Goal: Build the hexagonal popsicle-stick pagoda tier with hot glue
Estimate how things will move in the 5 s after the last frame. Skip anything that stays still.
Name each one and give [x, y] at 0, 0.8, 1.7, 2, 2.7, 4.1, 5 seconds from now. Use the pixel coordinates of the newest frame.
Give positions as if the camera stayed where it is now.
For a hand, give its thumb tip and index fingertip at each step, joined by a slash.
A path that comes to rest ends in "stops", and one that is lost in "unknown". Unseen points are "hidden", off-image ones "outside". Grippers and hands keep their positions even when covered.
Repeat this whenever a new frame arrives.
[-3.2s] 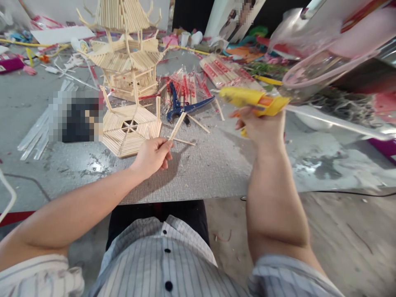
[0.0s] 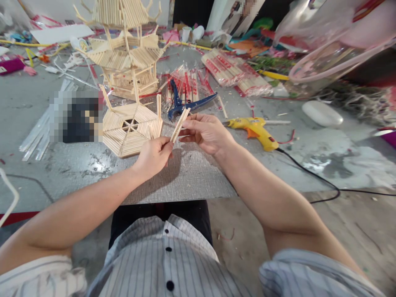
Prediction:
left hand: [172, 143]/[172, 154] [175, 144]/[172, 155] [181, 143]/[174, 140] [176, 143]/[174, 143] [178, 141]/[177, 144] [180, 143]/[178, 149] [178, 140]/[177, 147]
right hand: [177, 123]/[184, 123] [176, 124]/[187, 121] [173, 123]/[182, 122] [173, 125]/[182, 123] [177, 124]/[185, 123] [184, 118]/[188, 117] [189, 119]/[184, 111]

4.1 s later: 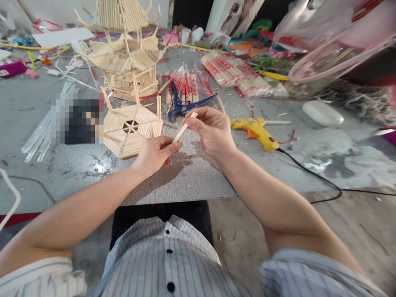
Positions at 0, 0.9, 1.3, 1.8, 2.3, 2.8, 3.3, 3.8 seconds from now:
narrow strip of wooden sticks: [184, 129] [181, 128] [181, 127] [182, 127] [181, 123] [178, 125] [118, 105] [120, 125]
left hand: [180, 144]/[178, 150] [178, 141]/[177, 148] [178, 141]/[176, 148] [178, 139]/[177, 144] [180, 136]/[174, 136] [173, 132]/[169, 127] [118, 92]/[112, 103] [128, 121]/[123, 125]
right hand: [184, 119]/[188, 118] [189, 120]/[183, 112] [192, 115]/[187, 106] [194, 111]/[193, 112] [197, 117]/[193, 115] [191, 124]/[189, 120] [163, 145]/[164, 140] [153, 147]/[152, 146]

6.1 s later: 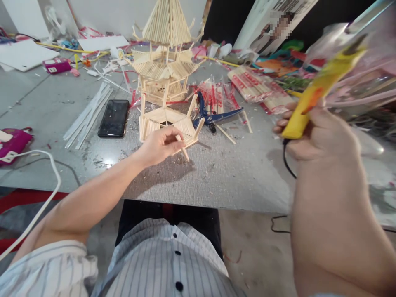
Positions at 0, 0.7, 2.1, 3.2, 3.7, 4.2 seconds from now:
yellow hot glue gun: [319, 89] [246, 115] [245, 116] [244, 116] [246, 116] [253, 110]
narrow strip of wooden sticks: [183, 148] [182, 174] stops
left hand: [188, 147]/[182, 146] [155, 114]/[152, 105] [151, 121]/[150, 122] [150, 120]/[151, 122] [141, 100]/[145, 101] [148, 98]/[150, 97]
right hand: [301, 100]/[291, 112] [241, 124]/[241, 126] [240, 126]/[242, 129] [239, 126]/[241, 129] [241, 126]/[242, 128] [242, 123]/[243, 128]

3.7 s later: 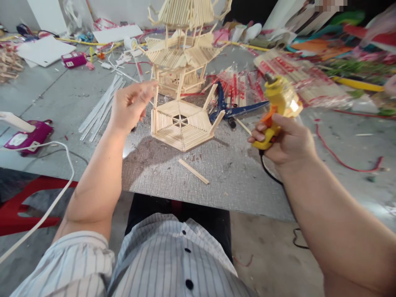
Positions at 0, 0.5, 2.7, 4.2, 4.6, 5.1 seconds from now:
yellow hot glue gun: [280, 106] [283, 102] [286, 104] [291, 102] [299, 108] [280, 115]
narrow strip of wooden sticks: [194, 172] [194, 172] [194, 172] [210, 149] [207, 117] [210, 120]
right hand: [269, 118]/[269, 121] [270, 116]/[270, 121] [275, 115]/[271, 117] [279, 114]/[273, 114] [262, 121]/[267, 119] [248, 125]/[253, 122]

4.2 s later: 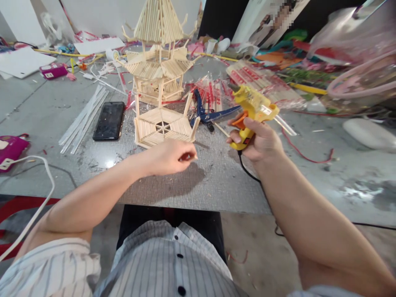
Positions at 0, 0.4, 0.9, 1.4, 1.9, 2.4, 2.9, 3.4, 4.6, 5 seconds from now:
yellow hot glue gun: [252, 110] [259, 115] [246, 121] [244, 121] [246, 117] [249, 116] [250, 116] [249, 117] [254, 128] [255, 128]
narrow strip of wooden sticks: [191, 155] [184, 126] [187, 128] [184, 134] [183, 128] [182, 129] [182, 130] [182, 134] [185, 134] [186, 134]
left hand: [187, 163]/[190, 165] [180, 120]/[175, 121] [186, 123]/[178, 125] [191, 125]/[177, 129] [188, 132]/[194, 129] [187, 126]/[188, 132] [187, 120]/[186, 127] [191, 129]/[190, 128] [191, 137]/[192, 137] [194, 137]/[194, 137]
right hand: [244, 121]/[241, 120] [232, 127]/[237, 125] [222, 131]/[226, 128] [222, 131]/[226, 130] [229, 131]/[229, 128] [233, 130]/[231, 129] [234, 130]/[232, 128] [231, 131]/[231, 130] [243, 138]/[241, 137] [244, 137]/[244, 137]

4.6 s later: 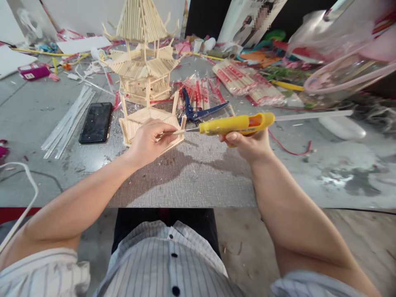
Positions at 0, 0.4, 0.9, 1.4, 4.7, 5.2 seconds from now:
yellow hot glue gun: [235, 125] [236, 125] [237, 126] [236, 126] [189, 146] [299, 105]
narrow strip of wooden sticks: [172, 134] [172, 134] [172, 132] [172, 133] [147, 120] [142, 121]
left hand: [178, 136]/[179, 136] [180, 136]/[180, 136] [181, 134]/[182, 135] [182, 135]/[183, 139] [152, 131]/[156, 119] [149, 123]/[145, 119]
right hand: [225, 135]/[225, 134] [226, 134]/[228, 134] [225, 135]/[227, 133] [225, 135]/[227, 134] [189, 154]/[191, 154] [343, 82]/[292, 114]

